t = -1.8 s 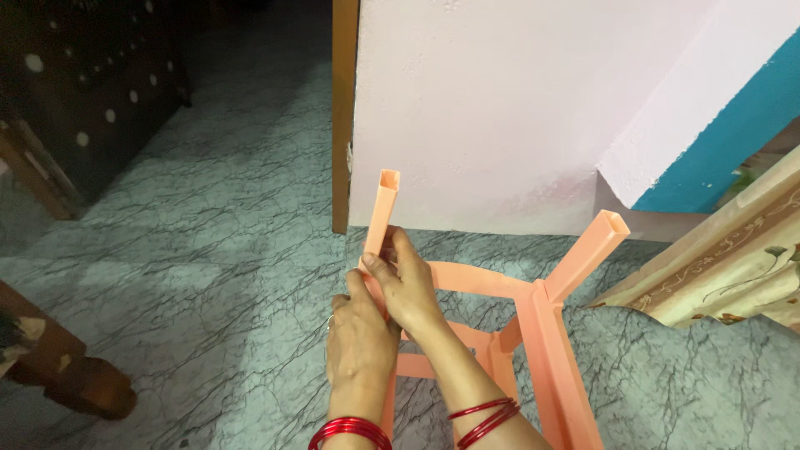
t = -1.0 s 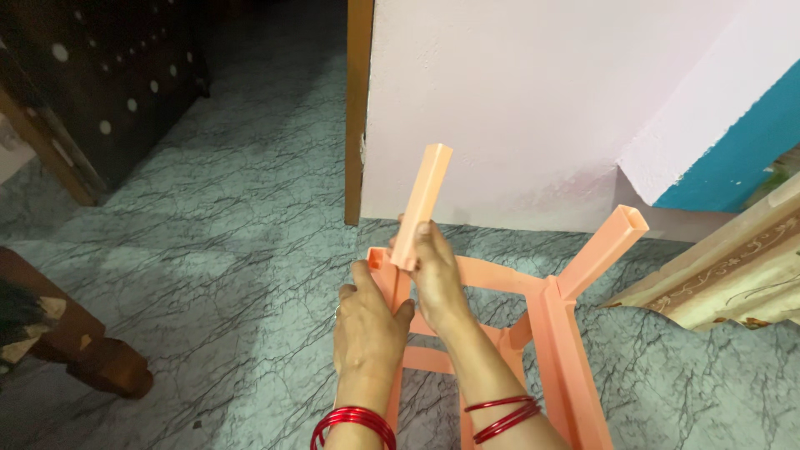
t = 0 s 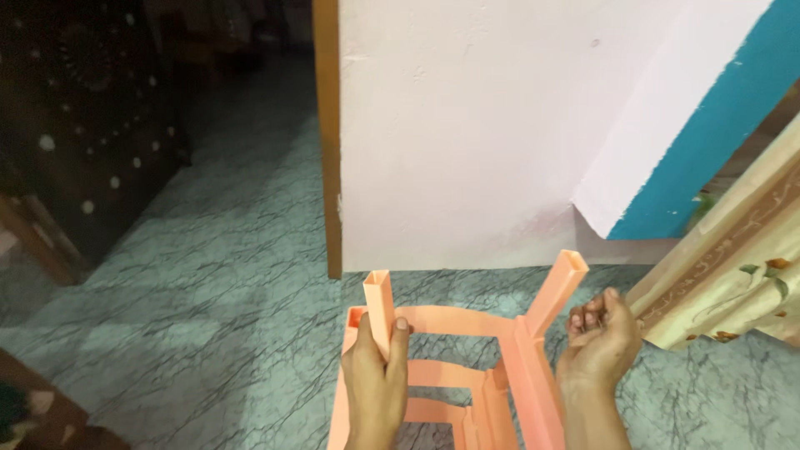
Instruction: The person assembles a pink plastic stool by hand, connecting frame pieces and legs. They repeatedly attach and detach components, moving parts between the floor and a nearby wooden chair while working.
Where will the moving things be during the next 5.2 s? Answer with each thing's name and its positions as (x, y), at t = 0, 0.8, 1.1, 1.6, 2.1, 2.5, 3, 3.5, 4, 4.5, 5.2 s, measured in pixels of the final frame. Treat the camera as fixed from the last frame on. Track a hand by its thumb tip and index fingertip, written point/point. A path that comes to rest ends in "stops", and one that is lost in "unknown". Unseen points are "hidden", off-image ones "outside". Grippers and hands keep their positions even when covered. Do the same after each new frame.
pink plastic leg tube: (380, 315) (540, 338) (519, 332) (517, 325) (511, 326) stops
left hand: (396, 320)/(392, 321) (540, 350)/(531, 330) (534, 346)/(527, 336) (534, 342)/(522, 332) (529, 344)/(518, 336) (528, 341)/(515, 331) (534, 340)/(518, 338) (531, 343)/(516, 340) (528, 338)/(514, 323) (527, 338)/(513, 328) (533, 336)/(518, 330)
right hand: (604, 289)/(594, 305) (593, 297)/(563, 277) (552, 307)/(542, 273) (533, 309)/(526, 295) (527, 311)/(525, 286) (529, 318)/(523, 292) (531, 320)/(524, 297) (534, 313)/(528, 288) (528, 319)/(523, 297) stops

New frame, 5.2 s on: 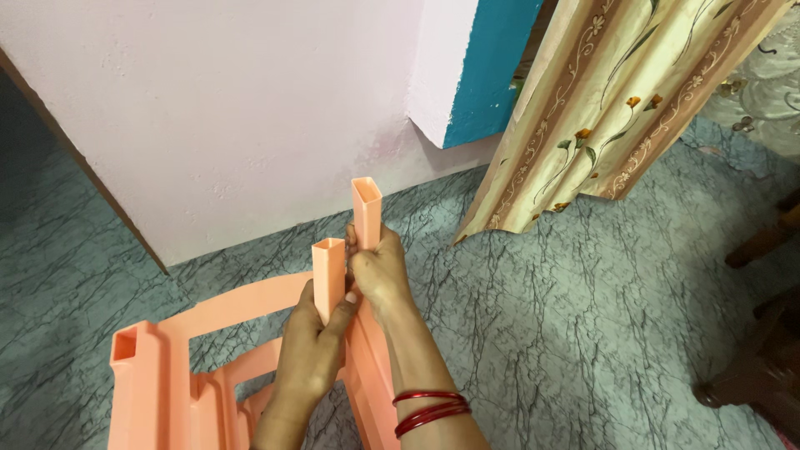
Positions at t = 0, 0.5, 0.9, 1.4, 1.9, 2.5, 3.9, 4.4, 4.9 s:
pink plastic leg tube: (329, 283) (332, 283) (330, 281) (333, 279) (316, 282) (308, 275) (81, 349) hidden hidden
pink plastic leg tube: (368, 222) (369, 221) (372, 222) (366, 219) (334, 228) (370, 220) (159, 308) hidden hidden
left hand: (355, 287)/(347, 282) (358, 287)/(351, 288) (356, 286)/(347, 279) (358, 287)/(349, 282) (343, 297)/(340, 285) (332, 287)/(323, 284) (152, 326)/(120, 306) unknown
right hand: (360, 263)/(346, 243) (354, 254)/(346, 235) (352, 249)/(348, 234) (351, 238)/(347, 225) (339, 238)/(323, 227) (353, 204)/(351, 217) (192, 321)/(171, 277) unknown

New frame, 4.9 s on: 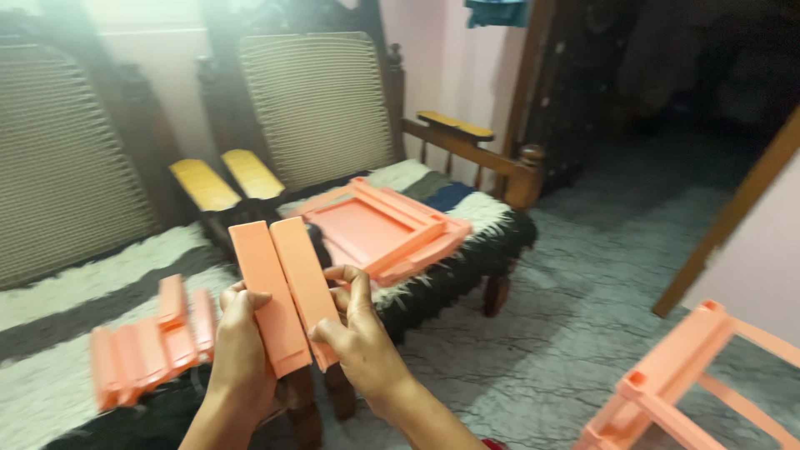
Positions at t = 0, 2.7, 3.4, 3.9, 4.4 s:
pink plastic rectangular frame: (725, 400) (748, 427) (728, 417) (737, 399) (752, 401)
pink plastic tiered stool assembly: (719, 425) (719, 425) (729, 449) (739, 445) (749, 445)
left hand: (262, 296)/(270, 283) (412, 385)/(395, 360) (669, 427)/(652, 397) (673, 409)/(676, 404) (690, 407)/(692, 390)
right hand: (319, 327)/(325, 273) (626, 406)/(634, 378) (711, 424)/(728, 412) (725, 425)/(746, 395) (740, 431)/(738, 375)

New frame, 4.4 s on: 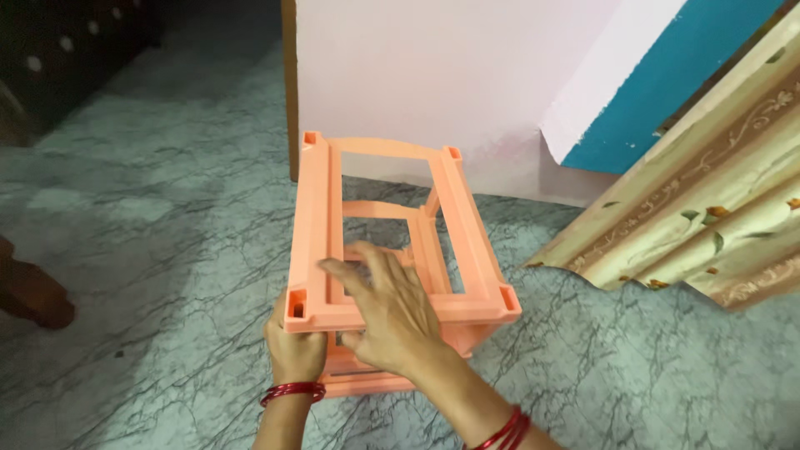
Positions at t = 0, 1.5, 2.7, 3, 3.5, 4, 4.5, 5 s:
pink plastic rectangular frame: (394, 222) (382, 223) (327, 250) (329, 244) (324, 243) (312, 228) (302, 223) (292, 228)
pink plastic tiered stool assembly: (388, 294) (365, 306) (310, 315) (305, 313) (310, 312) (303, 303) (300, 305) (287, 312)
left hand: (317, 311)/(312, 289) (309, 305)/(311, 285) (397, 357)/(402, 343) (398, 354)/(405, 341) (390, 337)/(395, 333) (399, 344)/(390, 319) (396, 347)/(393, 322) (400, 350)/(401, 324)
right hand: (351, 333)/(325, 266) (449, 326)/(433, 271) (347, 358)/(360, 325) (349, 357)/(360, 323) (328, 353)/(322, 286) (318, 341)/(339, 301) (311, 340)/(335, 310) (326, 366)/(332, 309)

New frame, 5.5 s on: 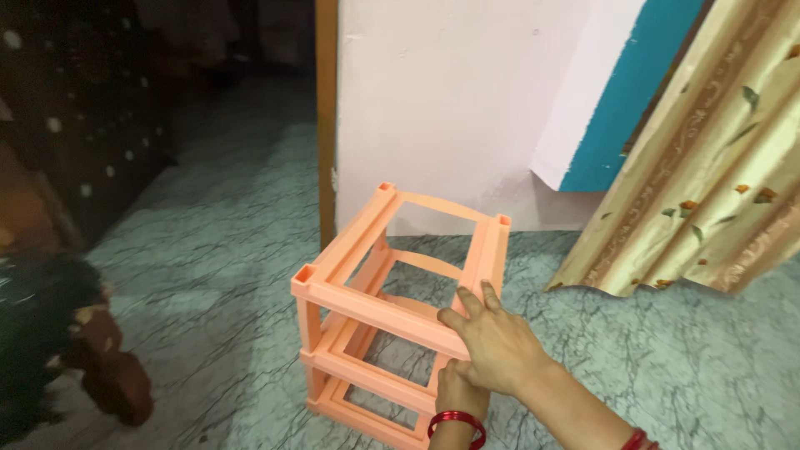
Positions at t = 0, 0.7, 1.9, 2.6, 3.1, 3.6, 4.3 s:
pink plastic rectangular frame: (406, 262) (415, 264) (427, 282) (419, 298) (415, 298) (401, 261) (415, 265)
pink plastic tiered stool assembly: (390, 344) (390, 342) (417, 375) (385, 380) (384, 376) (405, 347) (415, 357)
left hand: (483, 369)/(483, 364) (474, 364)/(472, 352) (429, 394)/(406, 372) (452, 411)/(422, 374) (444, 410)/(414, 368) (402, 381)/(380, 335) (333, 371)/(321, 355)
right hand: (461, 372)/(445, 317) (473, 341)/(448, 295) (502, 378)/(489, 317) (488, 382)/(435, 374) (491, 373)/(424, 321) (512, 318)/(482, 275) (499, 338)/(468, 303)

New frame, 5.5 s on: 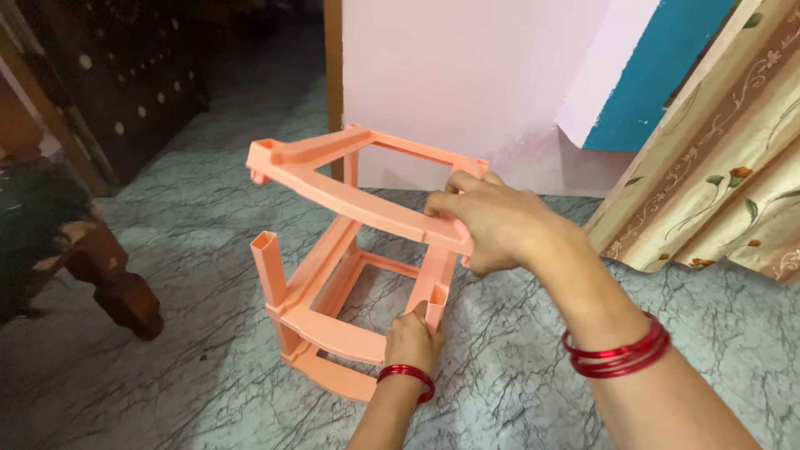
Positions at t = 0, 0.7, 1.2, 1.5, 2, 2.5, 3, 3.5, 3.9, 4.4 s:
pink plastic rectangular frame: (381, 181) (373, 178) (374, 190) (386, 195) (403, 189) (410, 190) (410, 200) (413, 147) (356, 112) outside
pink plastic tiered stool assembly: (365, 297) (361, 300) (359, 304) (366, 304) (393, 305) stops
left hand: (438, 335)/(429, 318) (437, 333)/(430, 320) (441, 336)/(432, 320) (436, 331)/(413, 306) (342, 255)/(343, 237) (333, 199)/(340, 198) (349, 243)/(348, 233) (341, 221)/(348, 220) (268, 188)/(273, 188) outside
right hand: (475, 269)/(431, 222) (450, 238)/(440, 214) (457, 255)/(438, 225) (465, 266)/(434, 230) (494, 271)/(472, 235) (469, 237)/(471, 223) (471, 242)/(492, 219) (481, 198)/(520, 152) (454, 156)/(477, 124) (190, 100)/(242, 57)

